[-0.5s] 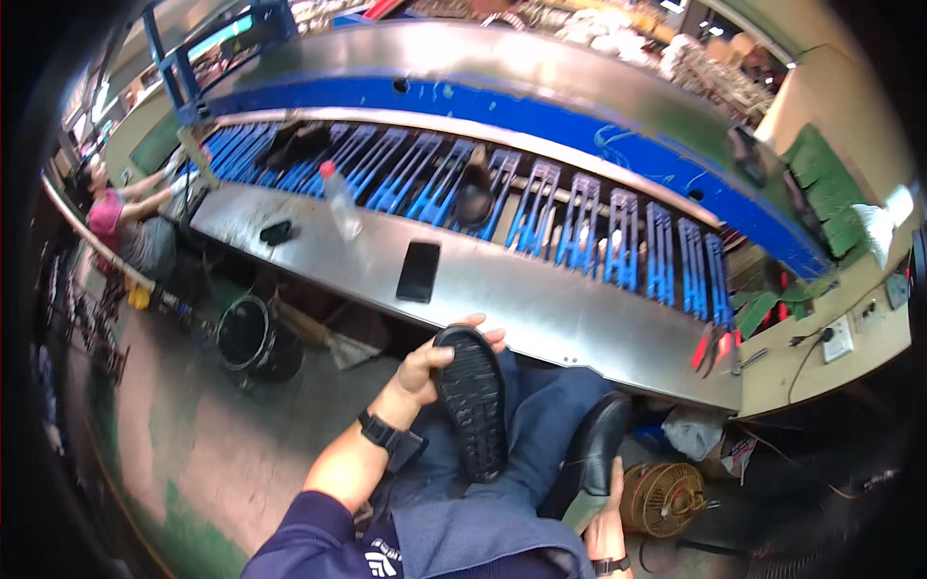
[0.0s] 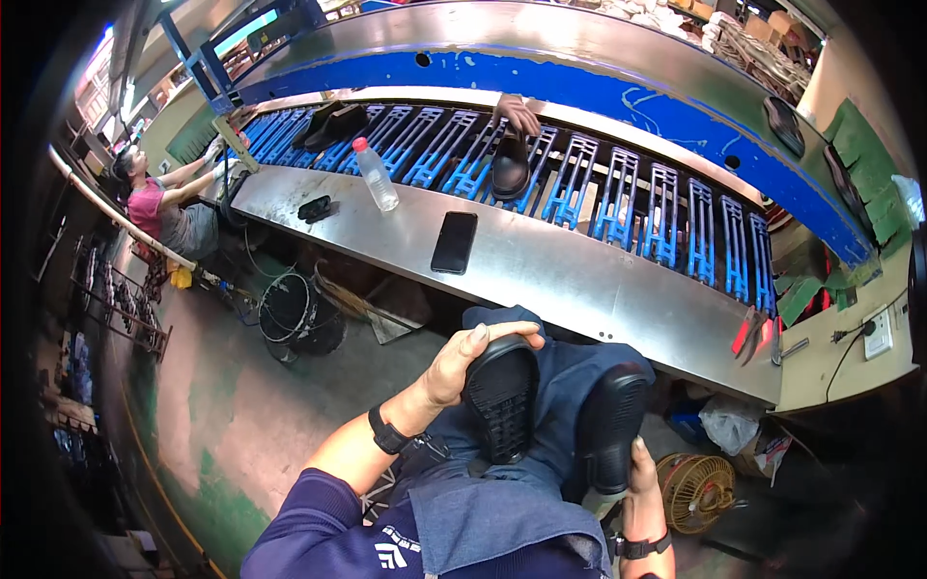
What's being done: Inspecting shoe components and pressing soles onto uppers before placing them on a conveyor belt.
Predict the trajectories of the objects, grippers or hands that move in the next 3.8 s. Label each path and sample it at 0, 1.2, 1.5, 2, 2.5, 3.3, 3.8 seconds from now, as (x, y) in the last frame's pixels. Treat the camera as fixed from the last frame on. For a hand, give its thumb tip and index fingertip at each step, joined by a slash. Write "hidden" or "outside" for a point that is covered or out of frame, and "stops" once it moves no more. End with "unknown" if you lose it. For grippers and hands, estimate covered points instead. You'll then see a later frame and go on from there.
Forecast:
black rubber shoe sole: (501, 398) (548, 423) (552, 429) (550, 442) (612, 403) (641, 415) (611, 374)
black shoe upper on a last: (610, 431) (561, 470) (562, 474) (575, 472) (628, 438) (638, 459) (635, 406)
left hand: (481, 324)/(535, 331) (540, 402)/(587, 396) (542, 415)/(590, 405) (562, 467)/(593, 411) (616, 460)/(623, 374) (617, 441)/(660, 384) (632, 430)/(612, 326)
right hand: (640, 437)/(600, 420) (600, 451)/(554, 427) (602, 457)/(555, 432) (607, 454)/(557, 428) (656, 419)/(605, 394) (663, 417)/(633, 394) (670, 396)/(619, 369)

